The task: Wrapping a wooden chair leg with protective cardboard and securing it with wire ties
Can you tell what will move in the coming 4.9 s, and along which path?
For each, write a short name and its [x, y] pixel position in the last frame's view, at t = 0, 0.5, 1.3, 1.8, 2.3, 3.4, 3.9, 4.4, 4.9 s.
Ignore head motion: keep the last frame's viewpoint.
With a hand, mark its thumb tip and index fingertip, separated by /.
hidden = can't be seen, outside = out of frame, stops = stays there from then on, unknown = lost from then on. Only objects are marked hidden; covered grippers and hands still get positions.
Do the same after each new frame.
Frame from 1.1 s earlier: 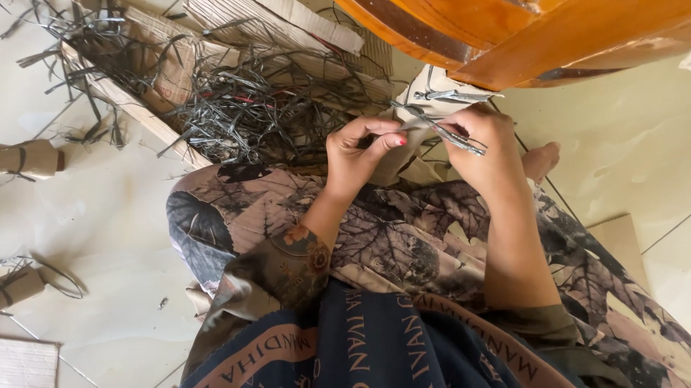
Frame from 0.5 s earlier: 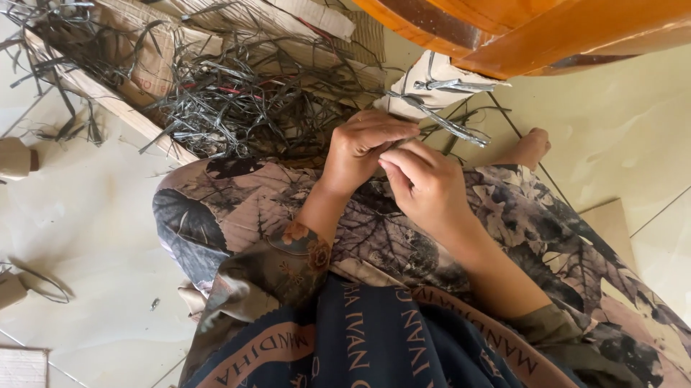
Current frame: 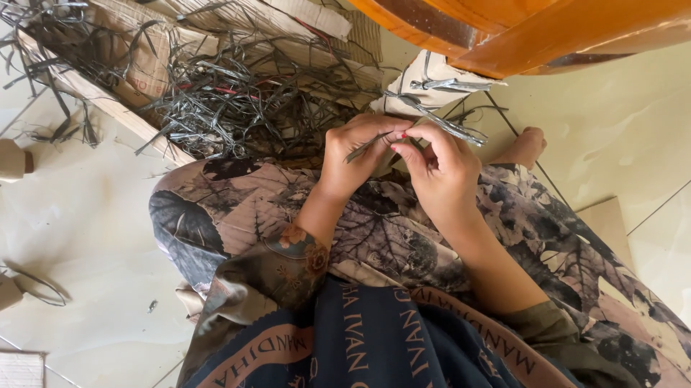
dark gray plastic tie strip: [380, 137] [391, 126] [392, 123] [381, 124] [375, 116] [384, 105] [395, 122] [386, 117] [380, 111]
left hand: [402, 129]/[408, 123] [397, 120]/[402, 115] [391, 115]/[394, 120] [365, 107]/[379, 109] [362, 79]/[376, 95] [382, 107]/[382, 102] [390, 121]/[388, 119] [380, 120]/[386, 125] [377, 117]/[373, 111]
right hand: [396, 136]/[409, 129] [400, 140]/[408, 136] [423, 123]/[416, 128] [400, 141]/[398, 136] [375, 150]/[372, 144] [402, 134]/[401, 147] [387, 145]/[385, 156] [395, 131]/[384, 124] [388, 126]/[380, 129]

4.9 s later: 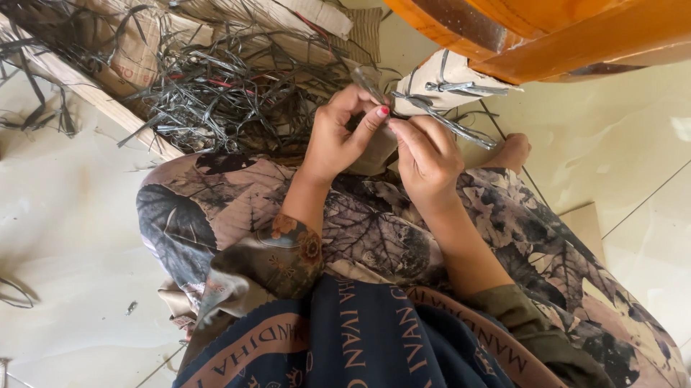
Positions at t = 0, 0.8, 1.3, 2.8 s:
left hand: [385, 111]/[382, 105] [390, 125]/[352, 79] [383, 122]/[359, 88] [376, 216]/[359, 202]
right hand: [397, 121]/[389, 123] [402, 123]/[394, 119] [394, 125]/[391, 118] [306, 132]/[304, 127]

